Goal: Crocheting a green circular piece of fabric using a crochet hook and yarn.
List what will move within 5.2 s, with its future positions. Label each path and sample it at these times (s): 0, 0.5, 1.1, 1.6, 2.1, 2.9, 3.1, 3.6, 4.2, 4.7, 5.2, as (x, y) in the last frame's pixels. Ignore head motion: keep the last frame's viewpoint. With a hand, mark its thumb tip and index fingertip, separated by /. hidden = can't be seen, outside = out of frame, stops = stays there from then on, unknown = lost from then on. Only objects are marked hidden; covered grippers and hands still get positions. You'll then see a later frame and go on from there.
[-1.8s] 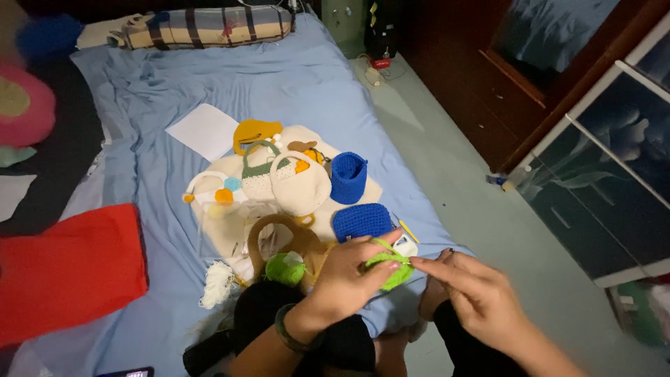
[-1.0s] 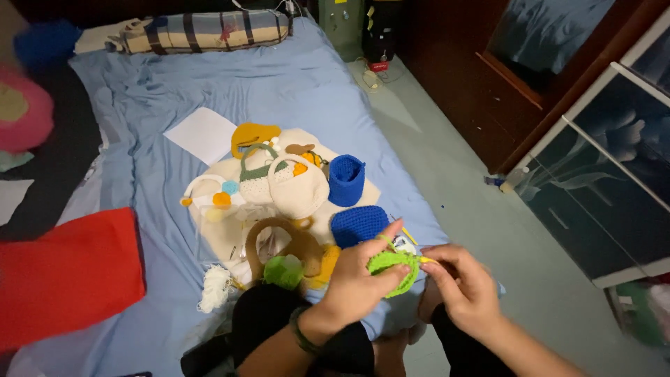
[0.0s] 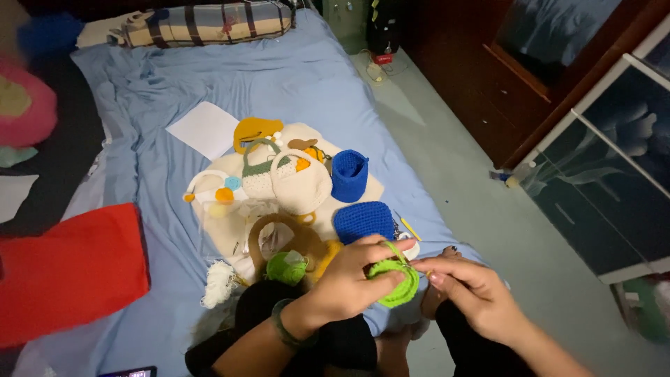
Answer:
green crocheted circle: (396, 284) (392, 288) (412, 260) (391, 284) (405, 273) (390, 291) (395, 284) (401, 291) (405, 271) (408, 260) (394, 277)
yellow-handled crochet hook: (428, 274) (439, 273) (423, 259) (423, 271) (420, 270) (430, 285) (424, 274) (425, 272) (440, 264) (421, 262) (433, 268)
left hand: (397, 280)/(410, 250) (388, 271)/(393, 268) (408, 274)/(403, 259) (382, 276)/(385, 267) (401, 274)/(415, 253) (392, 295)/(413, 250) (397, 282)/(406, 247) (393, 279)/(402, 269) (399, 263)/(405, 234) (401, 269)/(389, 232) (388, 271)/(385, 260)
right hand: (437, 278)/(413, 267) (450, 289)/(411, 271) (430, 268)/(419, 257) (450, 291)/(414, 273) (426, 275)/(414, 263) (436, 276)/(419, 270) (435, 277)/(414, 266) (449, 286)/(418, 272) (440, 285)/(417, 256) (427, 271)/(414, 260) (436, 275)/(410, 256)

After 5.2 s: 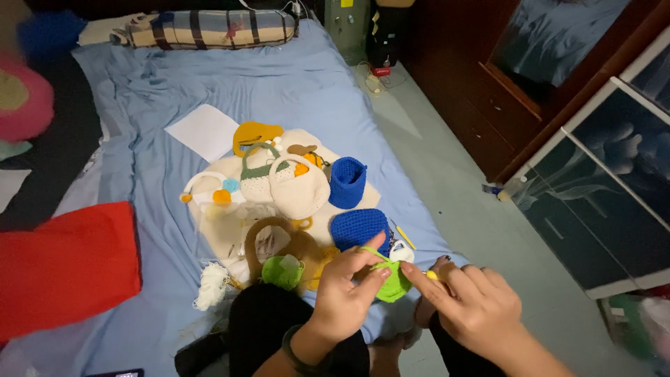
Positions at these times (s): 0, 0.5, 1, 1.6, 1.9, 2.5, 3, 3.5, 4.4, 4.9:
green crocheted circle: (393, 282) (400, 290) (399, 274) (389, 298) (394, 295) (394, 296) (410, 280) (402, 285) (409, 281) (388, 284)
yellow-handled crochet hook: (430, 274) (424, 277) (421, 269) (423, 288) (423, 285) (442, 283) (439, 277) (437, 272) (423, 275) (426, 273)
left hand: (387, 276)/(384, 265) (399, 287)/(407, 256) (411, 279)/(403, 234) (391, 305)/(419, 270) (400, 295)/(414, 264) (392, 279)/(402, 276) (407, 282)/(414, 250) (392, 278)/(399, 242) (407, 279)/(425, 253) (396, 287)/(410, 245)
right hand: (433, 282)/(409, 262) (434, 288)/(412, 275) (429, 279)/(422, 261) (441, 293)/(427, 287) (433, 292)/(411, 281) (449, 299)/(414, 281) (440, 295)/(418, 266) (438, 279)/(417, 261) (432, 282)/(416, 274) (447, 288)/(434, 275)

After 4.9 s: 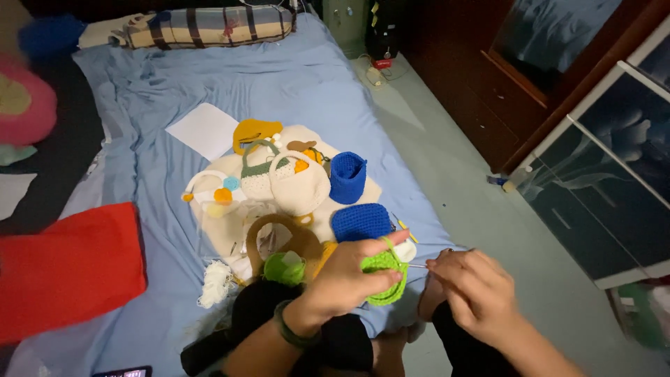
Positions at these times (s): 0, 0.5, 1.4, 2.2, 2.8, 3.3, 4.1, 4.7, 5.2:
green crocheted circle: (384, 279) (384, 285) (388, 289) (398, 259) (376, 288) (373, 279) (367, 302) (403, 291) (398, 287)
yellow-handled crochet hook: (423, 266) (418, 277) (429, 272) (408, 257) (416, 272) (408, 278) (409, 296) (429, 249) (422, 221)
left hand: (392, 281)/(406, 238) (392, 284)/(406, 251) (378, 275)/(387, 259) (392, 270)/(380, 268) (365, 282)/(356, 284) (386, 287)/(389, 273) (369, 321)/(410, 278) (410, 291)/(403, 290) (398, 284)/(397, 284)
right hand: (445, 281)/(431, 268) (429, 283)/(409, 265) (438, 292)/(401, 268) (413, 266)/(404, 249) (423, 284)/(401, 267) (417, 281)/(405, 282) (419, 302)/(413, 299) (414, 254)/(428, 277) (407, 225)/(419, 249)

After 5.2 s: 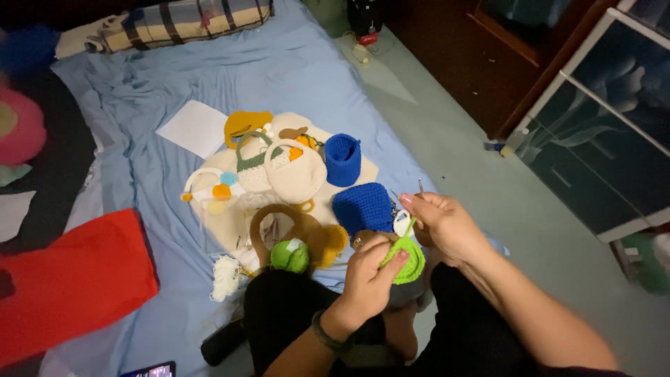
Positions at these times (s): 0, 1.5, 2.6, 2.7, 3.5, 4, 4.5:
green crocheted circle: (404, 261) (423, 206) (485, 191) (495, 190) (405, 271) (376, 243) (372, 247)
yellow-handled crochet hook: (422, 192) (441, 194) (511, 195) (520, 196) (418, 251) (407, 245) (402, 239)
left hand: (404, 257)/(403, 258) (320, 296)/(313, 274) (383, 337)/(389, 318) (383, 335)/(389, 320) (386, 247)/(393, 248) (392, 255)/(388, 220) (378, 243)/(381, 212)
right hand: (407, 198)/(422, 220) (428, 203)/(435, 199) (486, 200)/(496, 189) (494, 196)/(506, 192) (412, 271)/(393, 252) (410, 257)/(402, 247) (405, 248)/(400, 246)

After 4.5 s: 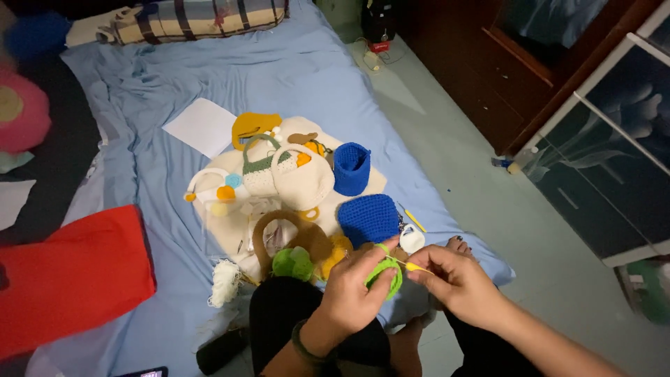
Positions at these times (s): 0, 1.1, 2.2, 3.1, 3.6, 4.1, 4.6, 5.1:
green crocheted circle: (385, 279) (375, 300) (419, 295) (422, 315) (415, 312) (394, 297) (386, 305) (389, 294)
yellow-handled crochet hook: (412, 267) (434, 278) (436, 229) (430, 282) (427, 285) (414, 272) (420, 286) (440, 275)
left hand: (391, 274)/(397, 242) (383, 296)/(406, 253) (417, 291)/(414, 285) (361, 257)/(368, 263) (390, 298)/(391, 310) (394, 289)/(400, 263) (392, 295)/(403, 272) (394, 287)/(402, 262)
right hand: (416, 277)/(410, 274) (434, 286)/(431, 282) (424, 240)/(437, 264) (420, 306)/(428, 299) (419, 302)/(420, 300) (418, 281)/(410, 272) (433, 291)/(413, 289) (448, 292)/(413, 276)

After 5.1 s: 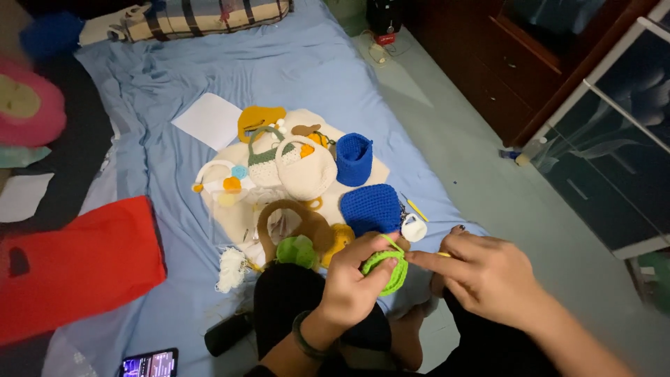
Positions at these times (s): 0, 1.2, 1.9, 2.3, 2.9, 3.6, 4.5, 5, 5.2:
green crocheted circle: (387, 272) (390, 249) (385, 261) (389, 260) (387, 252) (397, 249) (386, 267) (399, 280) (393, 278)
yellow-handled crochet hook: (440, 254) (432, 238) (419, 252) (419, 244) (416, 249) (417, 237) (422, 252) (425, 254) (419, 259)
left hand: (393, 266)/(401, 241) (392, 247)/(382, 214) (398, 258)/(399, 223) (400, 256)/(400, 234) (399, 262)/(400, 226) (407, 247)/(398, 213) (397, 263)/(398, 253) stops
right hand: (447, 272)/(412, 255) (429, 249)/(407, 228) (427, 261)/(406, 246) (428, 256)/(406, 228) (426, 261)/(399, 240) (426, 245)/(411, 231) (433, 255)/(415, 241) (435, 261)/(419, 250) (454, 273)/(418, 262)

